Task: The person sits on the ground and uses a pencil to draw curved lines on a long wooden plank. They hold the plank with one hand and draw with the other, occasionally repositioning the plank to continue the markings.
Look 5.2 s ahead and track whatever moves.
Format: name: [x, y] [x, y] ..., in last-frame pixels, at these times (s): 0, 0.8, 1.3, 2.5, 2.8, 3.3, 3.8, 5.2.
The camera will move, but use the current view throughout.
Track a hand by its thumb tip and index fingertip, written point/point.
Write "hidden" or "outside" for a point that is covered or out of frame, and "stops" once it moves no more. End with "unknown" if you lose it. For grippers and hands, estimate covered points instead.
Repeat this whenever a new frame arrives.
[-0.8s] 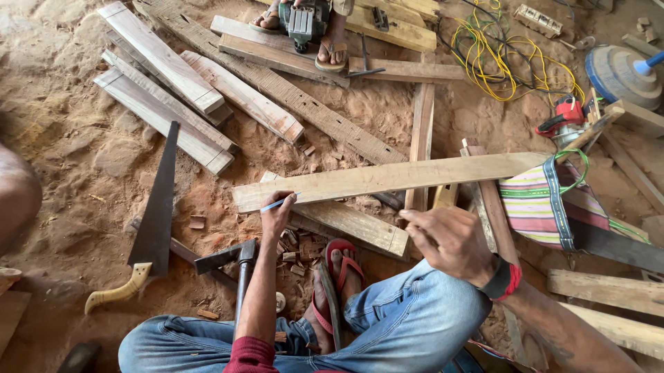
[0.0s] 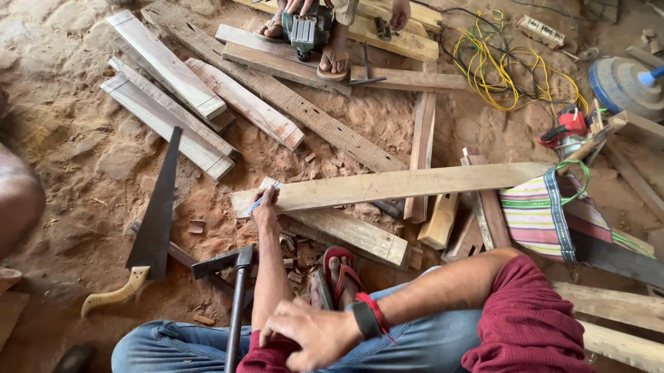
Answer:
blue pencil: [255, 205] [244, 207] [244, 208] [255, 199] [250, 204] [260, 208] [260, 208] [352, 214]
left hand: [269, 183]/[269, 182] [261, 183]/[260, 182] [260, 184]/[261, 182] [258, 187]/[263, 183] [259, 183]/[262, 180] [273, 191]/[275, 188] [275, 189]/[278, 187] [365, 204]/[364, 197]
right hand: [295, 366]/[267, 340] outside/[274, 361] [306, 365]/[279, 352] [298, 345]/[271, 322] [299, 371]/[261, 354] [311, 335]/[294, 320] [327, 276]/[315, 259] [341, 281]/[338, 266]

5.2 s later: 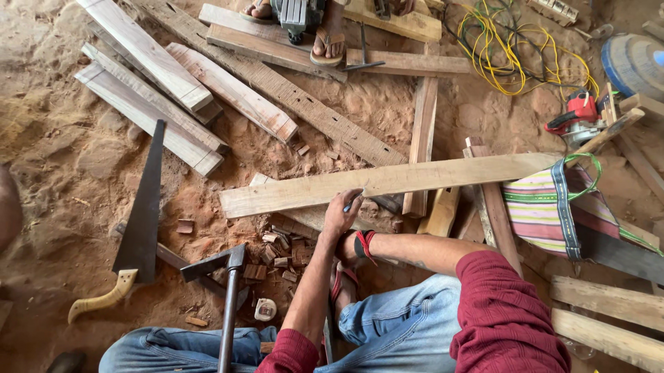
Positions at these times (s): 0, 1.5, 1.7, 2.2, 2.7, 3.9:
blue pencil: [349, 206] [340, 187] [314, 194] [300, 199] [297, 197] [262, 151]
left hand: [362, 196]/[361, 189] [349, 174]/[351, 168] [317, 176]/[328, 170] [305, 189]/[298, 179] [302, 188]/[297, 178] [270, 129]/[257, 116]
right hand: [338, 275]/[335, 259] [339, 270]/[343, 263] [339, 241]/[341, 223] [338, 179]/[351, 149] [330, 198]/[342, 158] [451, 45]/[462, 27]

